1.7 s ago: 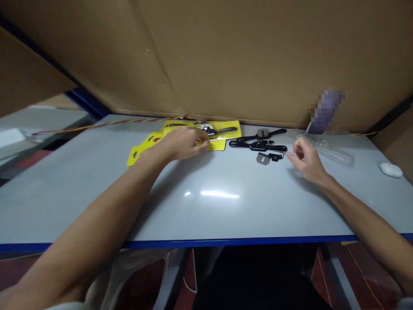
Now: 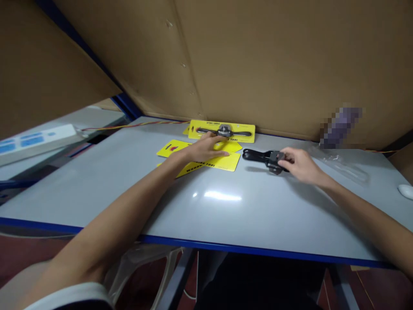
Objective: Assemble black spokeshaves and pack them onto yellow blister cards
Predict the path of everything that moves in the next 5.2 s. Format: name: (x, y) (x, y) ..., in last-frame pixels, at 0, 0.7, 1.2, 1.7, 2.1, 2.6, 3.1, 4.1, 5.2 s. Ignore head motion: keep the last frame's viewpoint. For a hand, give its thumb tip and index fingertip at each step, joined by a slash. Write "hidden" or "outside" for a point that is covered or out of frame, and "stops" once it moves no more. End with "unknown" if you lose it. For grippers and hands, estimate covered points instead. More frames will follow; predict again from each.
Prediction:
black spokeshave: (276, 161) (271, 187) (271, 187) (272, 189) (270, 187) (270, 182) (270, 182) (270, 181) (268, 185)
small black cap iron: (287, 167) (287, 167) (284, 168) (285, 169) (287, 168) (294, 177) (293, 172) (288, 173) (272, 181)
left hand: (229, 153)/(226, 140) (233, 150)/(229, 140) (229, 164)/(231, 144) (265, 189)/(269, 182) (265, 192)/(270, 174) (264, 186)/(266, 170) (264, 186)/(266, 171) (264, 187)/(266, 172) (266, 180)/(268, 173)
right hand: (279, 161)/(276, 160) (294, 169)/(287, 163) (294, 170)/(288, 171) (299, 167)/(287, 168) (288, 170)/(285, 170) (290, 180)/(295, 178) (293, 170)/(287, 163) (278, 173)/(293, 175) (329, 139)/(331, 140)

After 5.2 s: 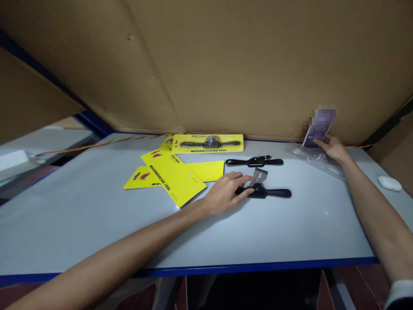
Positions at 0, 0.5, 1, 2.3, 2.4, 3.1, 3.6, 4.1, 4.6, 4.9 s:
right hand: (312, 139)/(314, 140) (322, 129)/(323, 129) (318, 136)/(319, 124) (290, 167)/(290, 166) (276, 181)/(274, 183) (272, 187)/(271, 182) (268, 177)/(264, 177) (267, 180)/(259, 177) (262, 186)/(259, 188) (262, 186)/(255, 186)

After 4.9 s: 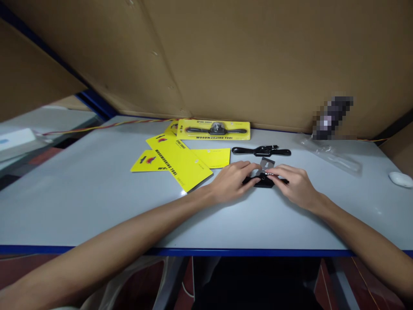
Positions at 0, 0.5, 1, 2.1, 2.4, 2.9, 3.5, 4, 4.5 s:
right hand: (270, 176)/(262, 176) (267, 179)/(262, 181) (268, 181)/(265, 186) (264, 180)/(266, 182) (263, 177)/(264, 179) (265, 175)/(265, 177) (266, 174)/(268, 178) (264, 182)/(268, 183) (261, 175)/(266, 179)

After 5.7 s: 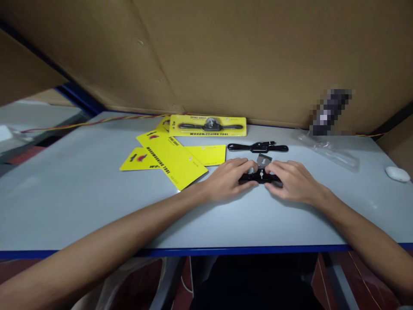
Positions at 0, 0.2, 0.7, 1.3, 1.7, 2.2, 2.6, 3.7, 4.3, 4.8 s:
left hand: (256, 181)/(254, 174) (256, 181)/(254, 174) (256, 181)/(254, 175) (255, 181)/(251, 174) (256, 181)/(252, 176) (256, 182)/(252, 176) (256, 181)/(252, 175) (256, 181)/(258, 167) (257, 182)/(253, 175) (256, 182)/(259, 167)
right hand: (268, 182)/(267, 176) (268, 182)/(270, 177) (268, 181)/(262, 171) (262, 184)/(257, 179) (267, 187)/(264, 186) (269, 177)/(268, 178) (269, 176)/(270, 178) (265, 171)/(267, 175) (266, 168)/(263, 172) (264, 165)/(272, 164)

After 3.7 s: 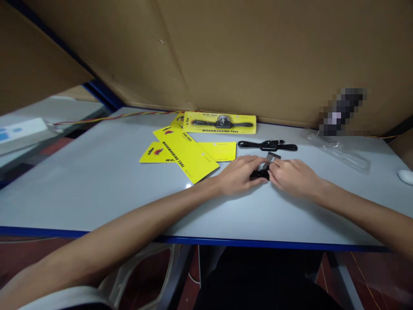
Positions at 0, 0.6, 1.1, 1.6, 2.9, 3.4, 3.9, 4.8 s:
black spokeshave: (265, 172) (267, 174) (268, 174) (269, 174) (294, 157) (291, 173) (286, 171) (295, 173)
clear plastic blister shell: (339, 154) (339, 154) (339, 154) (336, 152) (292, 157) (293, 178) (289, 175) (295, 179)
left hand: (265, 178)/(267, 165) (266, 179)/(262, 173) (265, 179)/(267, 165) (247, 176)/(245, 171) (211, 122)/(207, 129) (225, 145)/(212, 154) (227, 155)/(211, 156) (227, 149)/(220, 150)
right hand: (274, 169)/(275, 173) (275, 166)/(272, 170) (274, 163)/(281, 163) (330, 149)/(340, 145) (295, 159)/(293, 162) (289, 164)/(292, 164) (279, 173)/(276, 160) (290, 165)/(283, 165)

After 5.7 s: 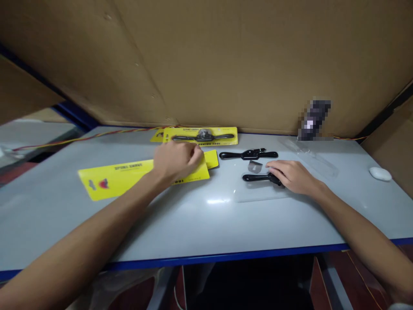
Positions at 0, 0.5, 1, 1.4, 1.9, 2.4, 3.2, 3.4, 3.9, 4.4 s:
black spokeshave: (275, 178) (275, 180) (281, 175) (277, 178) (276, 176) (275, 177) (270, 188) (265, 193) (267, 185) hidden
yellow backing card: (147, 174) (184, 171) (186, 172) (184, 168) (180, 164) (187, 179) (208, 193) (216, 196) (214, 188) (239, 193)
clear plastic blister shell: (274, 186) (274, 186) (280, 181) (277, 183) (276, 181) (275, 182) (272, 191) (268, 195) (270, 192) (257, 194)
left hand: (197, 148)/(187, 159) (205, 154)/(201, 166) (217, 160)/(211, 160) (210, 149)/(195, 162) (203, 144)/(199, 153) (229, 171)/(214, 167) (249, 186)/(238, 175) (257, 186)/(246, 176) (256, 182)/(237, 179) (280, 187)/(271, 180)
right hand: (271, 169)/(263, 172) (270, 170)/(263, 172) (277, 163)/(277, 171) (273, 166)/(272, 171) (273, 166)/(271, 171) (273, 165)/(272, 172) (259, 177)/(255, 178) (250, 181)/(247, 183) (280, 175)/(277, 179) (279, 183)/(283, 174)

